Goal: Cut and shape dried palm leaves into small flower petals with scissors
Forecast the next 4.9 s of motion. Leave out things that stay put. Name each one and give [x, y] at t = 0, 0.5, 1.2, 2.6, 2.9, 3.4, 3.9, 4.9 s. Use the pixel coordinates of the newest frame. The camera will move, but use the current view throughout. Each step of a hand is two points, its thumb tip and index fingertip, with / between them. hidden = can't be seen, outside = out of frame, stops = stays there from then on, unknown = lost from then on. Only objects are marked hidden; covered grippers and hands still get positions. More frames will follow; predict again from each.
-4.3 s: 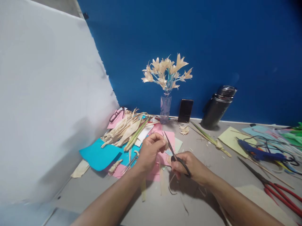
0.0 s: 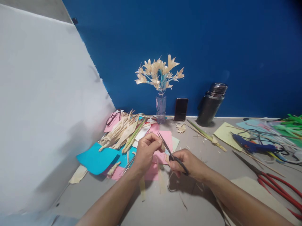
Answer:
small black-handled scissors: [171, 154] [171, 155] [171, 156] [188, 139] [186, 141] [188, 140] [186, 140] [190, 138]
small dried palm leaf piece: [162, 146] [163, 147] [162, 147] [175, 152] [176, 157] [177, 156] [176, 152] [173, 144]
left hand: [162, 141]/[160, 145] [162, 141]/[160, 145] [162, 141]/[160, 145] [171, 149]/[174, 154] [175, 156]/[173, 159] [176, 155]/[173, 159] [177, 152]/[174, 155] [179, 150]/[174, 147]
right hand: [168, 166]/[178, 173] [167, 166]/[177, 173] [166, 165]/[177, 174] [177, 153]/[179, 150] [177, 156]/[179, 151] [178, 156]/[180, 150] [175, 153]/[178, 149] [176, 146]/[179, 142]

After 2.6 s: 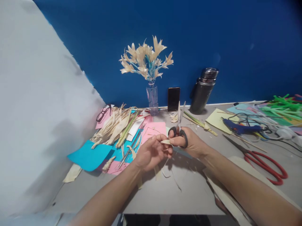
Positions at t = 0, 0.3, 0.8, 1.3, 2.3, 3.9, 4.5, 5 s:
small black-handled scissors: [179, 127] [177, 129] [179, 128] [177, 129] [181, 127] hidden [178, 100] [167, 132]
small dried palm leaf piece: [166, 142] [168, 146] [169, 145] [168, 142] [165, 134] [170, 134] [167, 131] hidden
left hand: [161, 139]/[166, 144] [166, 145]/[165, 148] [167, 144]/[165, 149] [168, 142]/[166, 145] [170, 139]/[166, 136] [168, 139]/[172, 135] [166, 135]/[163, 138] [164, 143]/[164, 147]
right hand: [168, 142]/[170, 139] [168, 145]/[171, 140] [169, 145]/[171, 139] [166, 143]/[170, 138] [167, 135]/[171, 132] unknown

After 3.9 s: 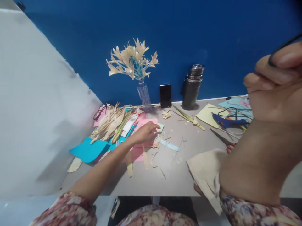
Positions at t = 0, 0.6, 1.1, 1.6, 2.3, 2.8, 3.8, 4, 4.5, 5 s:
small black-handled scissors: hidden [158, 100] [154, 129] [161, 129] [154, 131] [153, 133] [161, 123] [159, 125] stops
small dried palm leaf piece: [158, 130] [152, 128] hidden hidden hidden hidden [152, 134] [148, 134] [151, 138] [150, 137]
left hand: [156, 134]/[161, 131] [151, 131]/[149, 134] [150, 138]/[151, 142] [151, 137]/[150, 145] [152, 138]/[152, 144] [152, 138]/[152, 146] [149, 132]/[150, 134] [153, 136]/[151, 136] [148, 139]/[147, 142] [154, 138]/[152, 140]

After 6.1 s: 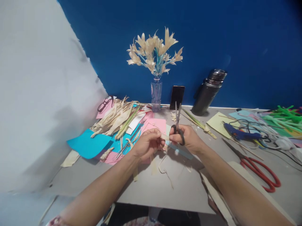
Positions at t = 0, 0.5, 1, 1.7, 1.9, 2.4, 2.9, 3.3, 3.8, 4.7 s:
small black-handled scissors: [177, 127] [167, 140] [165, 143] [166, 143] [166, 143] [178, 126] [173, 127] [162, 137] [162, 139] [162, 139]
small dried palm leaf piece: [165, 137] [153, 128] [152, 130] [153, 131] [153, 131] [164, 130] [163, 132] [157, 130] stops
left hand: [162, 135]/[159, 136] [151, 126]/[147, 128] [151, 128]/[147, 128] [152, 127]/[148, 128] [152, 127]/[149, 128] [162, 133]/[158, 134] [163, 131]/[159, 135] [159, 127]/[155, 132] stops
right hand: [168, 136]/[171, 136] [166, 147]/[164, 153] [166, 151]/[164, 157] [164, 151]/[169, 158] [164, 151]/[171, 157] [165, 135]/[168, 130] [167, 130]/[165, 137] [158, 143]/[161, 154] [157, 144]/[162, 157] [156, 145]/[163, 158]

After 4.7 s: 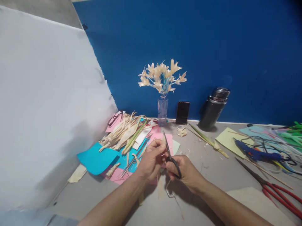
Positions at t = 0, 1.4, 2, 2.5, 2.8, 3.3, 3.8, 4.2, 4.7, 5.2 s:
small black-handled scissors: [170, 157] [177, 150] [186, 144] [188, 142] [188, 144] [187, 146] [188, 145] [178, 148] [171, 158] [172, 157]
small dried palm leaf piece: [165, 149] [168, 162] [175, 152] [174, 154] [174, 158] [176, 157] [171, 149] [167, 150] [162, 145] [162, 145]
left hand: [166, 145]/[162, 149] [167, 147]/[164, 150] [176, 154]/[172, 158] [175, 156]/[173, 160] [176, 159]/[171, 162] [176, 157]/[172, 161] [173, 150]/[169, 155] [169, 148]/[164, 150] [164, 147]/[161, 149] [165, 149]/[162, 150]
right hand: [164, 163]/[172, 178] [167, 157]/[171, 164] [173, 155]/[177, 149] [181, 149]/[180, 152] [178, 154]/[179, 151] [175, 156]/[178, 151] [173, 153]/[178, 150] [169, 156]/[172, 158] [167, 165]/[171, 177] [168, 163]/[174, 175]

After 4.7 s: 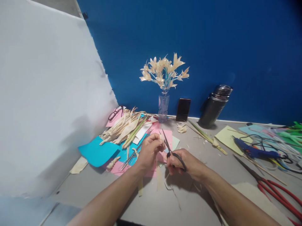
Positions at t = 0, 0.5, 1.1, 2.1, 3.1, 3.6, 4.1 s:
small black-handled scissors: [170, 153] [171, 151] [175, 159] [174, 156] [186, 140] [187, 140] [177, 144]
small dried palm leaf piece: [162, 139] [163, 140] [161, 143] [161, 141] [171, 148] [171, 145] [169, 145]
left hand: [164, 142]/[161, 144] [165, 143]/[162, 145] [160, 148]/[160, 145] [161, 141]/[157, 142] [170, 143]/[171, 149] [173, 148]/[170, 149] [171, 144]/[167, 144]
right hand: [167, 158]/[170, 170] [167, 157]/[173, 169] [174, 169]/[180, 175] [172, 167]/[181, 173] [173, 150]/[177, 145] [173, 148]/[178, 144] [170, 151]/[173, 157]

